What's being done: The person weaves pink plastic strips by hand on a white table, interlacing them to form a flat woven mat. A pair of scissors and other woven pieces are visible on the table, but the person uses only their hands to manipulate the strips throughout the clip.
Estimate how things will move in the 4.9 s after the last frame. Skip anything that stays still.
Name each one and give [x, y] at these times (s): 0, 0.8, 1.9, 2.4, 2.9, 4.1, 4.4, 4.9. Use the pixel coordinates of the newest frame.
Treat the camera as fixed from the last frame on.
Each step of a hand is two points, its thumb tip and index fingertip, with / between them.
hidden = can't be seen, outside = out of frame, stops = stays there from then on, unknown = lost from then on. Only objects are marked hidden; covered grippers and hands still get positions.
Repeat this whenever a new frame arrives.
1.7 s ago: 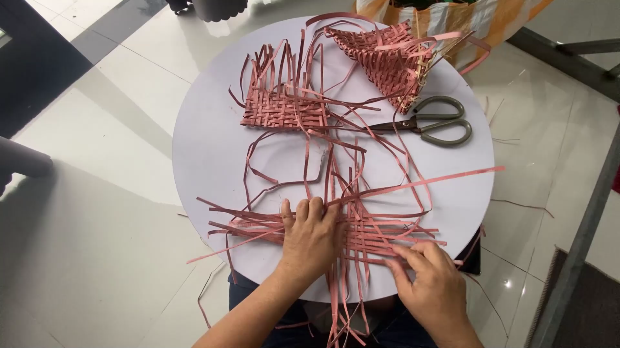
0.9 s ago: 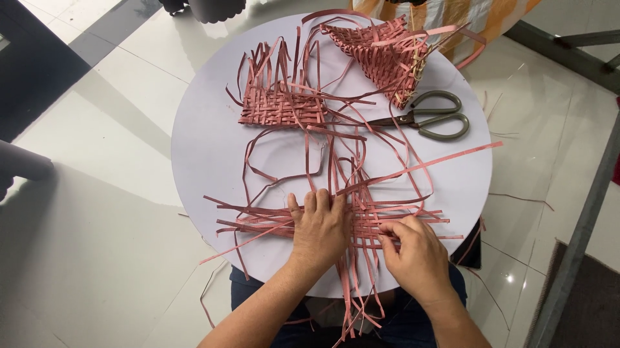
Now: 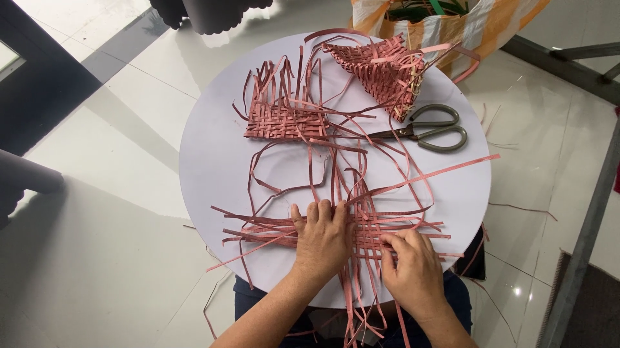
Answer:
bunch of loose pink strips: [336, 146] [336, 146] [336, 146] [337, 147] [340, 150] [328, 120] stops
left hand: [351, 225]/[340, 206] [352, 228]/[342, 203] [360, 233]/[342, 217] [363, 230]/[343, 211] [363, 230]/[342, 210] [356, 234]/[339, 222] stops
right hand: [385, 250]/[383, 236] [379, 216]/[375, 206] [376, 224]/[376, 199] [351, 150]/[332, 152] [333, 163]/[341, 160] [370, 227]/[369, 203] [372, 227]/[370, 209] [366, 234]/[369, 211]

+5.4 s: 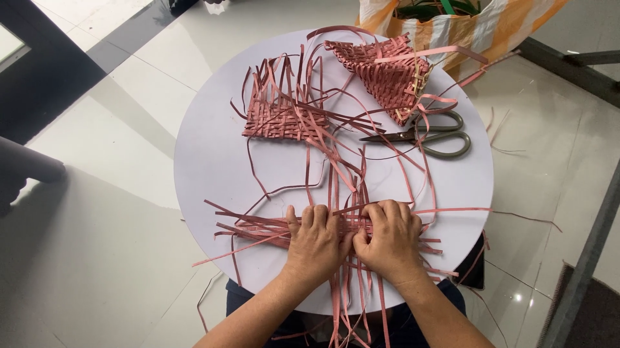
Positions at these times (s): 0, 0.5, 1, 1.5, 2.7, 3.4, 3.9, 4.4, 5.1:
left hand: [352, 238]/[334, 225] [350, 230]/[333, 225] [352, 231]/[332, 226] [351, 232]/[340, 223] [359, 236]/[340, 224] [346, 235]/[332, 226] [347, 235]/[334, 227] [323, 239]/[316, 237] [333, 263]/[342, 264]
right hand: [363, 235]/[366, 216] [363, 232]/[368, 221] [362, 233]/[364, 221] [380, 258]/[378, 227] [374, 255]/[382, 244] [361, 232]/[362, 214] [363, 232]/[364, 220] [361, 227]/[366, 217] [315, 222]/[292, 213]

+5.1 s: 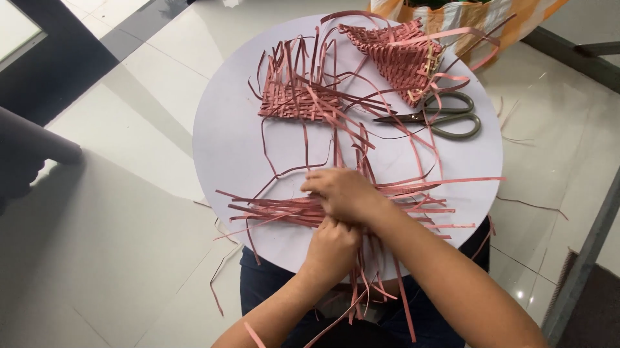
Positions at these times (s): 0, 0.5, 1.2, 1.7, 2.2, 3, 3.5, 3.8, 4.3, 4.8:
left hand: [343, 237]/[351, 238] [325, 254]/[335, 249] [339, 242]/[325, 242] [344, 246]/[336, 252] [342, 230]/[333, 214] [356, 230]/[334, 231] [352, 229]/[331, 229] [353, 230]/[333, 233] [359, 231]/[348, 221] [355, 239]/[345, 235]
right hand: [325, 198]/[303, 190] [320, 187]/[320, 187] [328, 186]/[320, 185] [338, 186]/[340, 189] [337, 184]/[343, 190] [337, 184]/[344, 188] [336, 184]/[341, 188] [336, 184]/[343, 189] [336, 183]/[343, 189] [373, 227]/[370, 201]

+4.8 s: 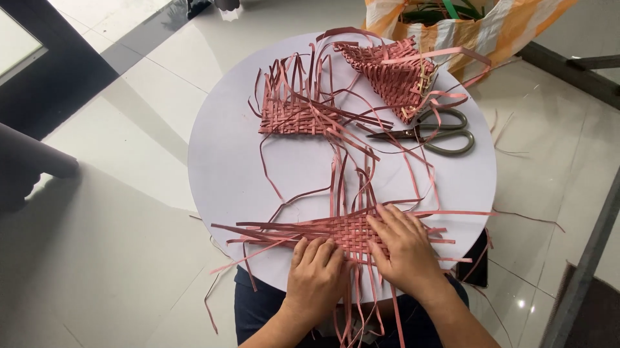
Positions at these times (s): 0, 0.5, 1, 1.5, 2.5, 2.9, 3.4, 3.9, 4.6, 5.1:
flat pink woven mat with long loose ends: [349, 234] [353, 237] [352, 237] [354, 237] [359, 241] [359, 241] [359, 241] [358, 234] stops
long pink plastic strip: [427, 172] [427, 172] [412, 181] [503, 189] [444, 236] [455, 236] [428, 230] [444, 207] [440, 214] [428, 227]
left hand: [352, 257]/[342, 252] [362, 257]/[364, 234] [364, 256]/[366, 232] [373, 250]/[377, 228] [372, 233]/[366, 233] [353, 234]/[345, 230] [399, 212]/[386, 222] [368, 216]/[369, 210] [381, 198]/[386, 195] [360, 218]/[363, 213]
right hand: [370, 243]/[367, 217] [390, 215]/[384, 204] [408, 191]/[406, 191] [486, 185]/[495, 180] [440, 237]/[432, 230] [467, 244]/[448, 230] [434, 242]/[426, 222] [438, 205]/[438, 199] [404, 203]/[402, 199] [398, 212]/[401, 221]

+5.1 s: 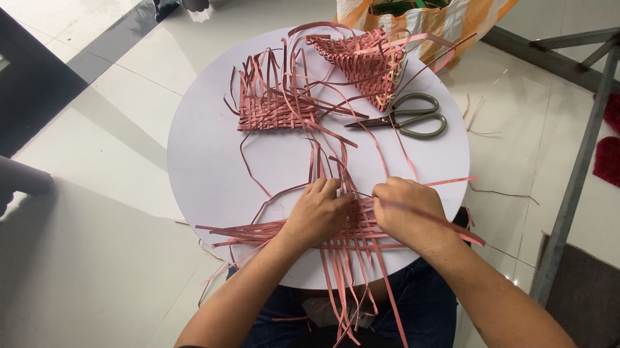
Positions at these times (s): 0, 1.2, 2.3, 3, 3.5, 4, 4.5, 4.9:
long pink plastic strip: [407, 208] [398, 197] [397, 187] [395, 190] [395, 189] [388, 189] stops
left hand: [344, 207]/[346, 202] [344, 209]/[340, 210] [345, 208]/[343, 208] [346, 209]/[344, 206] [347, 206]/[347, 204] [348, 206]/[348, 204] [346, 203]/[344, 184] [341, 192]/[345, 187]
right hand: [379, 197]/[383, 206] [379, 193]/[382, 199] [369, 183]/[378, 189] [373, 187]/[373, 196] [371, 185]/[369, 188] [369, 189]/[365, 192] [365, 191]/[360, 193] [363, 194]/[360, 187]

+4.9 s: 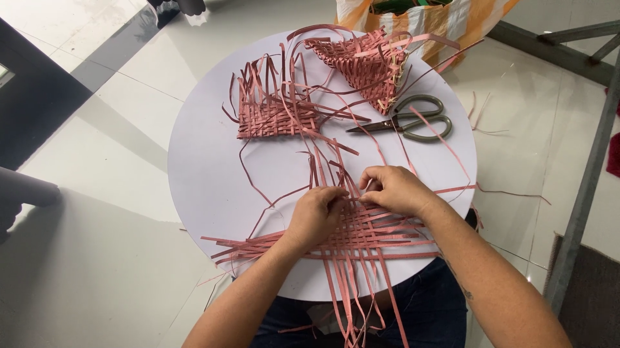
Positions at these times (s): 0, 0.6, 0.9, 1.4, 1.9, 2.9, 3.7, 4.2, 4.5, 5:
left hand: [343, 200]/[346, 195] [339, 205]/[338, 197] [339, 205]/[338, 196] [343, 201]/[344, 197] [339, 189]/[338, 183] [338, 189]/[336, 186] [347, 204]/[340, 201] [336, 205]/[333, 199] [338, 205]/[330, 201] [317, 210]/[316, 208]
right hand: [365, 203]/[361, 195] [363, 207]/[362, 199] [349, 201]/[344, 198] [351, 201]/[348, 200] [348, 202]/[345, 201] [351, 199]/[348, 201] [353, 197]/[353, 198] [357, 198]/[354, 190] [359, 201]/[355, 198] [358, 207]/[354, 201]

